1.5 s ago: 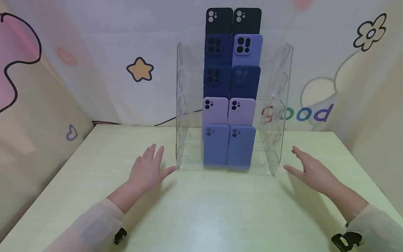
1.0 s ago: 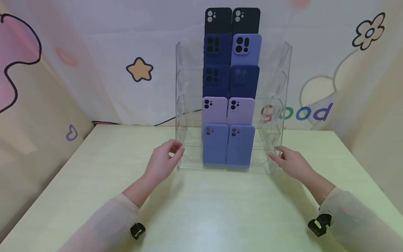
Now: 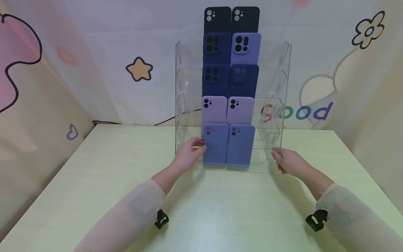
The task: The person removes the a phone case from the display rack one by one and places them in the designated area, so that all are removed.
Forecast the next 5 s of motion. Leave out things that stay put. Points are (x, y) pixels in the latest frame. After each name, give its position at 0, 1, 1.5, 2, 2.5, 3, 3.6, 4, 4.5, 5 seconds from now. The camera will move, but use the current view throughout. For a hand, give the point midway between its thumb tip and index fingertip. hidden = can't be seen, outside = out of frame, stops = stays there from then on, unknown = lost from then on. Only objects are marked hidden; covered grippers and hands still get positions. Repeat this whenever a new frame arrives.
periwinkle blue phone case: (215, 144) (213, 143) (210, 140) (209, 142) (207, 144) (199, 149) (189, 151) (181, 153) (172, 156) (165, 158)
left hand: (207, 142) (206, 141) (203, 138) (203, 139) (200, 142) (193, 146) (183, 148) (177, 151) (168, 152) (161, 155)

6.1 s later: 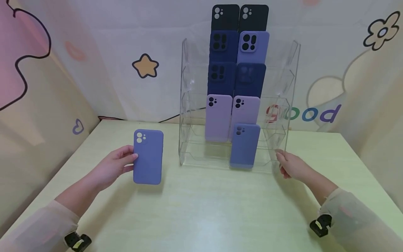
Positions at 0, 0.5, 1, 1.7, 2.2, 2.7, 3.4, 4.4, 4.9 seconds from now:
periwinkle blue phone case: (148, 157) (136, 159) (128, 162) (108, 166) (101, 171) (97, 176) hidden hidden (94, 185)
left hand: (146, 152) (135, 153) (127, 154) (109, 157) (103, 160) (100, 165) unknown

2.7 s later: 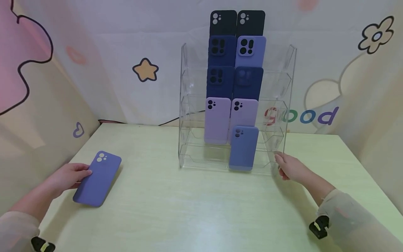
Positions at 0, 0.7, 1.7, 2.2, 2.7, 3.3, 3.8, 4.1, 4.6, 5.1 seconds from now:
periwinkle blue phone case: (98, 178) hidden hidden (95, 187) stops

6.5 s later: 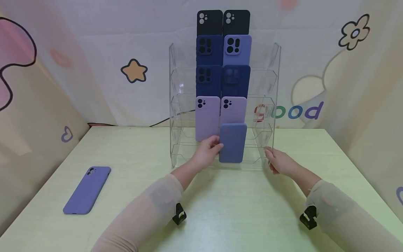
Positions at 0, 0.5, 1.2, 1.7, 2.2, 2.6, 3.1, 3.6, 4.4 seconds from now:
periwinkle blue phone case: (232, 143) (230, 146) (222, 152) (210, 158) (199, 161) (184, 161) (164, 160) (149, 164) (130, 178)
left hand: (224, 142) (222, 144) (214, 150) (204, 154) (192, 158) (179, 158) (160, 158) (147, 160) (130, 170)

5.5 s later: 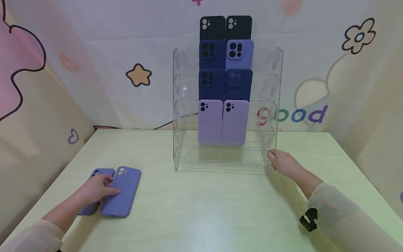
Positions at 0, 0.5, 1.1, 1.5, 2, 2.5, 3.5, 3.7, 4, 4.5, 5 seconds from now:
left hand: (125, 183) (121, 182) (127, 183) (139, 196) (136, 194) (161, 161) (196, 127) (198, 125) (202, 123) (204, 124) (204, 127)

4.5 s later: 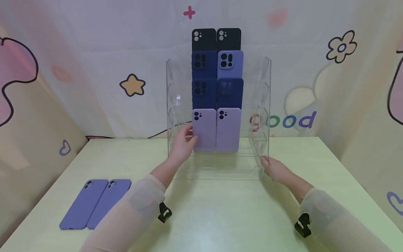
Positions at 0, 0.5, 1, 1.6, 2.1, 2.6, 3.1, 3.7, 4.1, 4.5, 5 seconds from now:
light lilac phone case: (204, 130) (205, 132) (198, 128) (186, 136) (180, 148) (176, 158) (171, 175) (164, 189) (157, 196) (152, 203) (149, 205)
left hand: (198, 130) (198, 134) (194, 132) (183, 138) (177, 149) (172, 158) (168, 172) (162, 184) (158, 191) (152, 198) (150, 199)

